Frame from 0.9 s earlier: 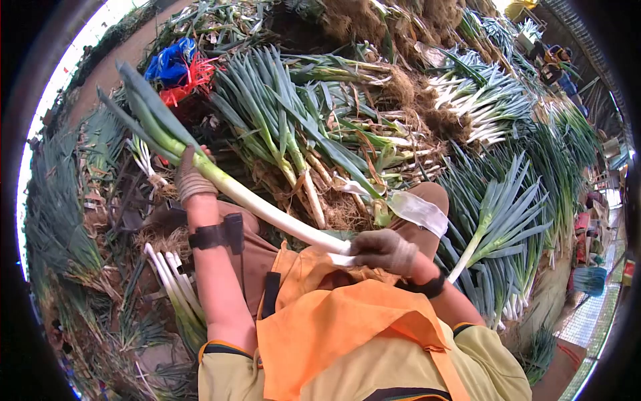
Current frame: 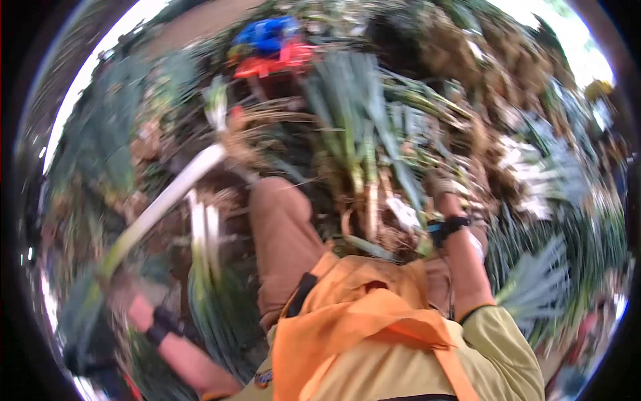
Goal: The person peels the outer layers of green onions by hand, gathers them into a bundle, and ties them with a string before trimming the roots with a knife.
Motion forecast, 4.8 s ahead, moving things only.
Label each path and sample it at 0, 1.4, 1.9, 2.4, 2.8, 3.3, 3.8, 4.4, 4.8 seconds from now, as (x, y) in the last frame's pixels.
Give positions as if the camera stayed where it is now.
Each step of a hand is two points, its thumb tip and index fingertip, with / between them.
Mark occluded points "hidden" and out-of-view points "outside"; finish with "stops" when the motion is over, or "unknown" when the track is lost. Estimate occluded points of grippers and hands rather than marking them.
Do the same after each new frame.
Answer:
peeled green onion with long white stalk: (133, 235) (200, 268) stops
large green onion with fanned leaves: (367, 155) (397, 145) (364, 159) (357, 169) (356, 170) (355, 154) (357, 165) (354, 174) (341, 149)
long blue-green onion leaf: hidden (329, 99) (282, 175) (267, 175) (281, 174) hidden hidden hidden hidden
left hand: (103, 269)/(106, 254) (398, 119)/(406, 126) (376, 167)/(388, 168) (353, 162)/(356, 164) (377, 195)/(379, 196) (361, 163)/(355, 156) (406, 216)/(406, 201) (387, 230)/(391, 229) (339, 120)/(351, 118)
right hand: (425, 173)/(423, 176) (392, 257)/(394, 253) (386, 269)/(385, 272) (375, 257)/(380, 256) (375, 255)/(378, 255) (373, 243)/(381, 240) (377, 246)/(383, 238) (381, 250)/(385, 243) (367, 259)/(369, 242)

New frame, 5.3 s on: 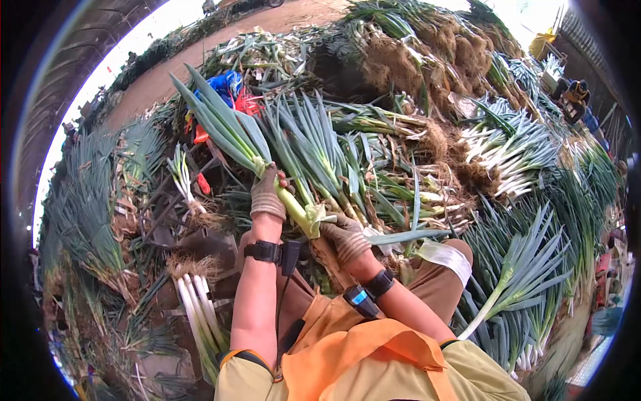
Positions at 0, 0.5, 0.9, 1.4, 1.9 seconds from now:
large green onion with fanned leaves: (281, 193) (260, 210) (255, 223) (267, 209) (240, 212)
pale outer onion skin: (317, 219) (312, 224) (391, 307) (389, 281) (387, 265)
left hand: (272, 163)/(273, 164) (248, 187)/(251, 191) (241, 197)/(242, 203) (248, 178)/(256, 168) (220, 178)/(218, 183)
right hand: (322, 226)/(316, 223) (316, 235)/(312, 232) (421, 309)/(417, 306) (310, 272)/(296, 257) (400, 267)/(400, 264)

